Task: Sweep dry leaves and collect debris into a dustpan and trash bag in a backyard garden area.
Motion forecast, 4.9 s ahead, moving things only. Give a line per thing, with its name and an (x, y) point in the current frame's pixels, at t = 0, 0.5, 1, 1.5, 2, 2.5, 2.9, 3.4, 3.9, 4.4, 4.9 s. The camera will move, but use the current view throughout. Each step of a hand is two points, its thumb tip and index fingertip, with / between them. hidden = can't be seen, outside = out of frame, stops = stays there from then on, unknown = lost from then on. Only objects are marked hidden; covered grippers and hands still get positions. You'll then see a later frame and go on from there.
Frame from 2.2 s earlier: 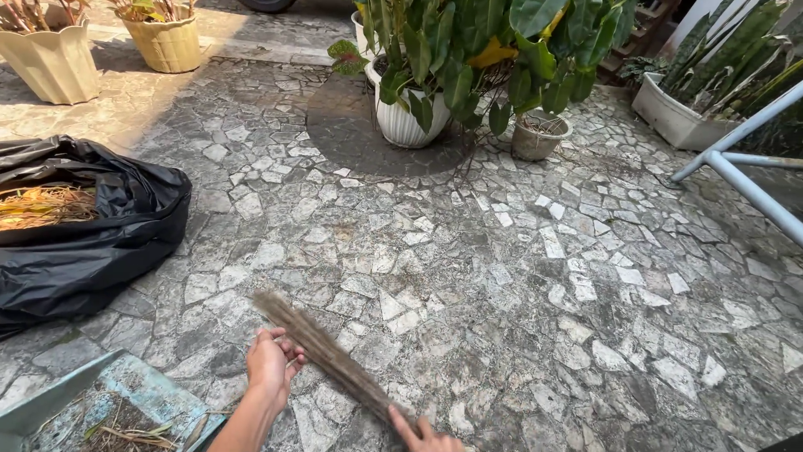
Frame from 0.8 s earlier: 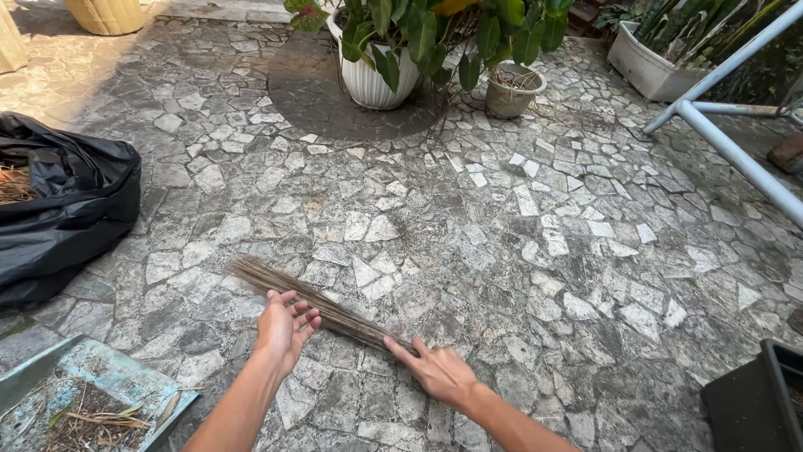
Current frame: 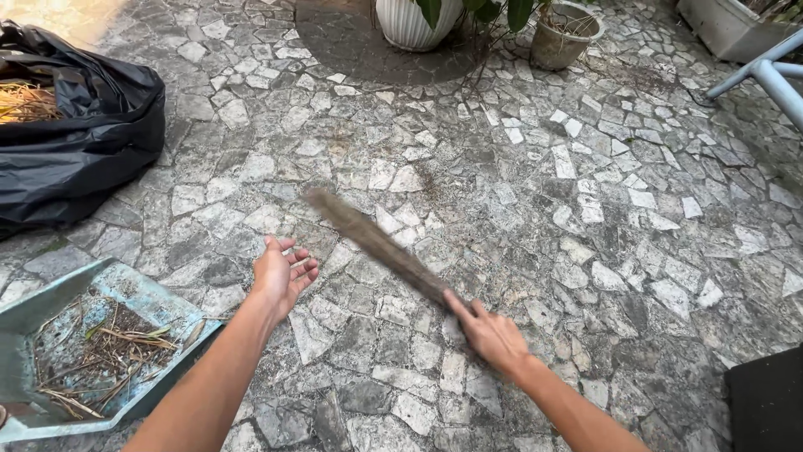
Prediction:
stick hand broom: (386, 251) (371, 274) (517, 204) (480, 236) (522, 193) (427, 176) (423, 193) (410, 177) (280, 142) (336, 28) (521, 47)
blue long-handled dustpan: (100, 352) (100, 352) (100, 352) (100, 352) (100, 352) (100, 352) (100, 352) (100, 352) (100, 352) (10, 186) (321, 10)
left hand: (268, 236)/(293, 242) (269, 238)/(294, 244) (282, 236)/(308, 242) (279, 241)/(306, 247) (262, 251)/(288, 255) (266, 243)/(295, 247) (238, 252)/(271, 254) (207, 230)/(248, 234) outside outside outside
right hand: (475, 319)/(447, 292) (482, 340)/(452, 312) (552, 300)/(552, 264) (494, 335)/(501, 295) (526, 258)/(538, 230) (457, 270)/(452, 229) (459, 277)/(446, 241) (412, 211)/(413, 212) (327, 130)/(309, 165) (374, 75)/(364, 110) (535, 84)/(550, 89)

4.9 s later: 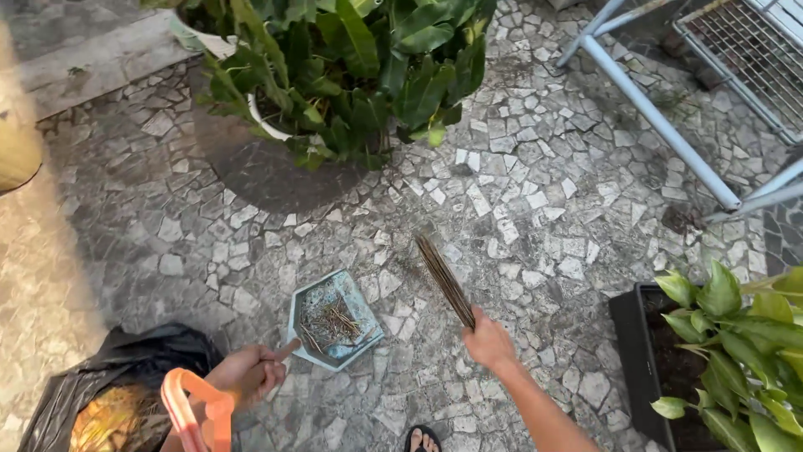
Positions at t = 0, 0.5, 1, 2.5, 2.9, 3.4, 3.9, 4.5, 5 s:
stick hand broom: (448, 284) (406, 261) (415, 253) (369, 271) (428, 293) (411, 276) (427, 282) (380, 264) (300, 277)
blue long-handled dustpan: (334, 320) (333, 260) (332, 260) (327, 244) (337, 238) (335, 221) (332, 240) (320, 245) (302, 255)
left hand: (275, 352)/(280, 361) (272, 255)/(271, 258) (279, 236)/(289, 242) (283, 222)/(284, 238) (298, 210)/(299, 215) (289, 191)/(294, 188) (299, 205)/(285, 225) (254, 221)/(253, 221) (229, 235)/(226, 239)
right hand: (469, 327)/(473, 306) (423, 314)/(420, 292) (401, 292)/(424, 280) (350, 309)/(366, 307) (391, 313)/(407, 315) (380, 297)/(399, 296) (395, 308)/(412, 308) (362, 297)/(376, 294) (290, 316)/(301, 310)

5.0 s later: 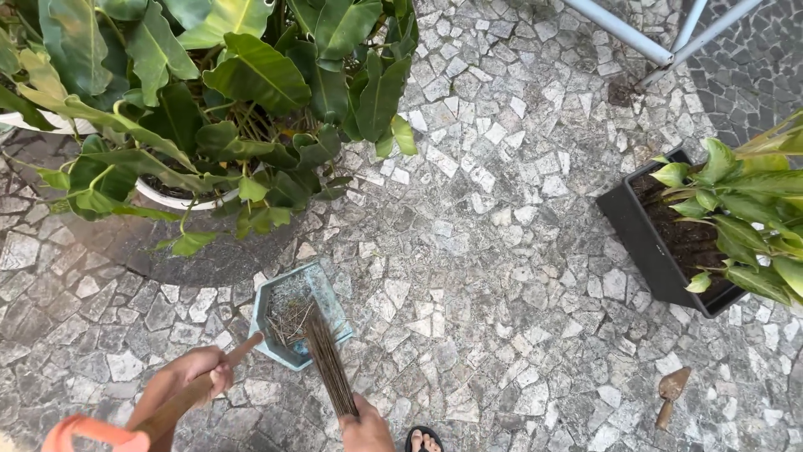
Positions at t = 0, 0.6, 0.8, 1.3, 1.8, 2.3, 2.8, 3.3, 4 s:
stick hand broom: (330, 364) (355, 321) (322, 352) (362, 328) (409, 292) (341, 352) (292, 396) (332, 394) (534, 293)
blue long-handled dustpan: (299, 316) (292, 307) (286, 308) (284, 309) (282, 315) (279, 330) (276, 345) (268, 357) (370, 299)
left hand: (222, 367)/(222, 374) (203, 358)/(211, 363) (203, 368)/(209, 372) (215, 353)/(213, 354) (204, 378)/(210, 382) (211, 392)/(212, 396) (208, 401)/(211, 405) (200, 413)/(201, 419) (303, 336)/(308, 343)
right hand: (348, 416)/(351, 397) (367, 366)/(366, 357) (349, 409)/(351, 384) (373, 378)/(377, 361) (407, 344)/(419, 320) (364, 415)/(370, 384) (315, 450)/(322, 426) (347, 451)/(352, 428) (530, 332)/(535, 321)

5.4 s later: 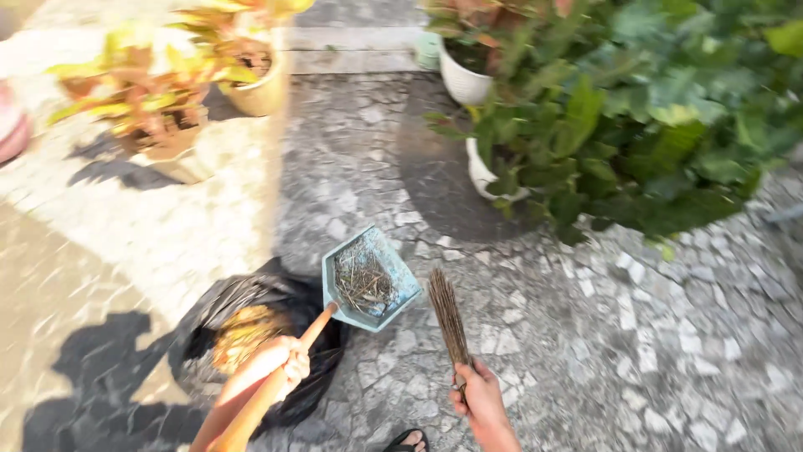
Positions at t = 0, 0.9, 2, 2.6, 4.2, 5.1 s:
stick hand broom: (450, 326) (327, 378) (324, 394) (462, 369) (581, 379) (555, 327)
blue long-handled dustpan: hidden (187, 370) (180, 360) (371, 286) (580, 329) (569, 321)
right hand: (460, 366)/(458, 366) (331, 438)/(330, 439) outside (488, 424)/(483, 427) (610, 444)/(600, 444) (596, 318)/(579, 321)

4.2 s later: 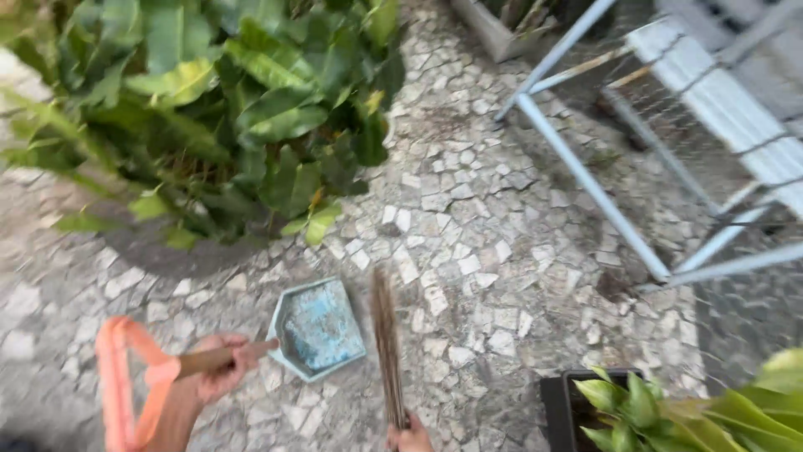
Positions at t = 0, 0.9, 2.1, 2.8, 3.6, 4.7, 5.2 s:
stick hand broom: (388, 352) (281, 347) (309, 341) hidden hidden hidden hidden
blue long-handled dustpan: (317, 329) (258, 350) (297, 318) hidden hidden hidden hidden
left hand: (247, 338)/(262, 347) (176, 382)/(188, 374) (378, 319)/(382, 319) (431, 203)/(429, 198) (435, 199)/(436, 194) (513, 249)/(518, 249) (550, 292)/(553, 297)
right hand: (396, 425)/(394, 426) (235, 354)/(233, 361) (416, 280)/(411, 280) (457, 218)/(456, 207) (452, 211)/(445, 203) (539, 295)/(535, 295) (546, 315)/(540, 315)

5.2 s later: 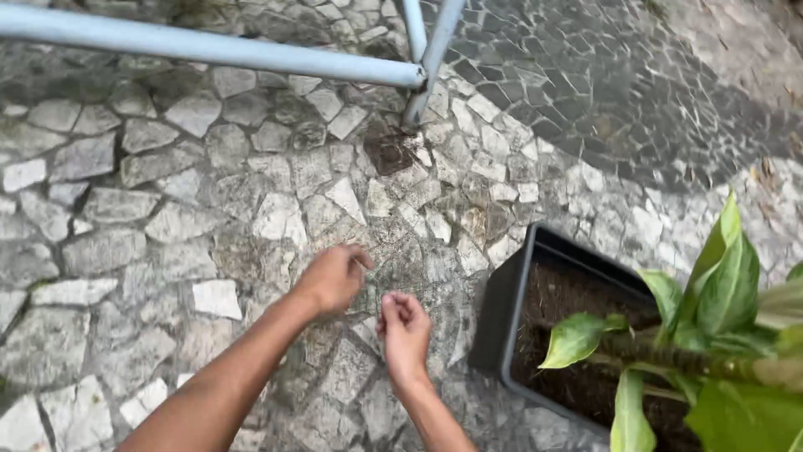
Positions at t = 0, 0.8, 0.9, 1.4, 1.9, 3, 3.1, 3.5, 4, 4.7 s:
black rectangular planter with leafy plant: (602, 345) (624, 376) (626, 375) (632, 372) (629, 360) (593, 201) (605, 196) stops
left hand: (357, 271)/(367, 268) (533, 336)/(537, 311) (529, 336)/(537, 309) (562, 335)/(534, 300) (551, 344)/(538, 305) (548, 203)/(545, 178) (541, 205)/(535, 175) (526, 283)/(529, 285) (490, 282)/(498, 292) (480, 269)/(513, 284)
right hand: (392, 303)/(385, 313) outside/(689, 442) (690, 451)/(678, 439) (708, 445)/(686, 428) (709, 404)/(660, 392) (661, 235)/(645, 233) (676, 263)/(663, 250) (672, 424)/(673, 411) (604, 359)/(609, 350) (538, 294)/(537, 281)

